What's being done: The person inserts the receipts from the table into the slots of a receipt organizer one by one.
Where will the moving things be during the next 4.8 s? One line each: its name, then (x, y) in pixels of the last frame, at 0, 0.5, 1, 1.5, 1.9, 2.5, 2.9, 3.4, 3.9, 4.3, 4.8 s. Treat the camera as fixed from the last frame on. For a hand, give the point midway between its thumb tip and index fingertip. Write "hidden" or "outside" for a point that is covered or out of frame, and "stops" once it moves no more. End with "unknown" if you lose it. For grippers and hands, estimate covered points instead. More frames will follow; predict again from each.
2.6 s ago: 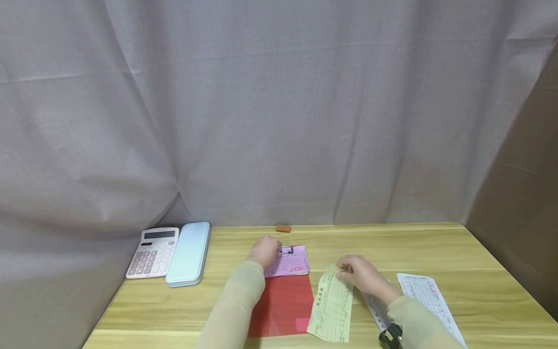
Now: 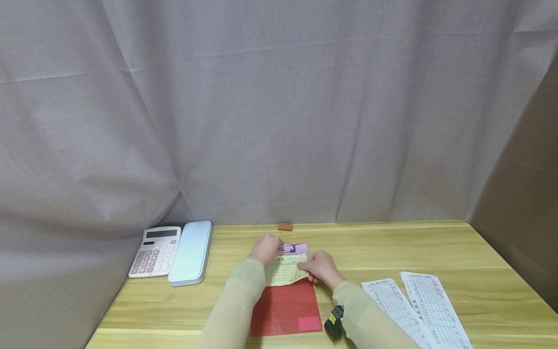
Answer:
yellow receipt: (284, 270) (282, 272) (283, 268) (283, 261) (282, 258) (283, 258) stops
right hand: (311, 267) (310, 267) (309, 265) (310, 263) (310, 262) (310, 262) (311, 262) (322, 260) (345, 265) (364, 274) (383, 285)

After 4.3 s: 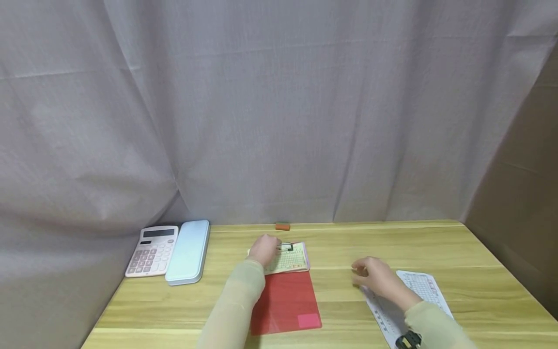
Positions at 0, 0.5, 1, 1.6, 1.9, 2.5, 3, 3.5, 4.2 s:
white receipt: (386, 317) (397, 317) (396, 317) (387, 311) (372, 307) (355, 285) (327, 274) (305, 267) (289, 265)
right hand: (361, 273) (380, 284) (382, 286) (384, 277) (383, 275) (377, 264) (356, 261) (336, 261) (319, 259)

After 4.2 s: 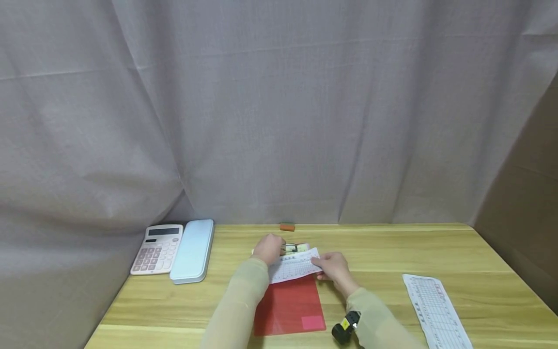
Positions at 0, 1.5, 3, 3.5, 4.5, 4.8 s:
right hand: (323, 260) (310, 264) (310, 261) (314, 261) (376, 263) (406, 271)

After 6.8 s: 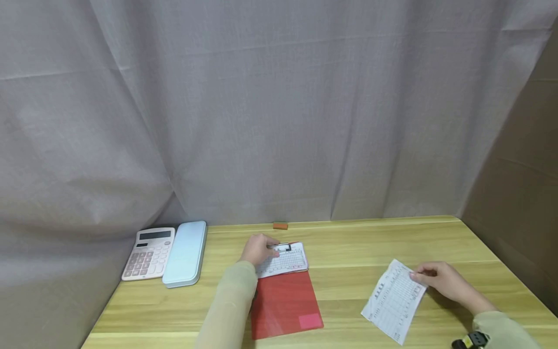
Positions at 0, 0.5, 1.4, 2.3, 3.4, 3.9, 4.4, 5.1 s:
white receipt: (395, 302) (381, 288) (353, 279) (312, 266) (281, 268) stops
right hand: (417, 275) (410, 270) (386, 263) (350, 261) (319, 264) (310, 265) (309, 264) (305, 266)

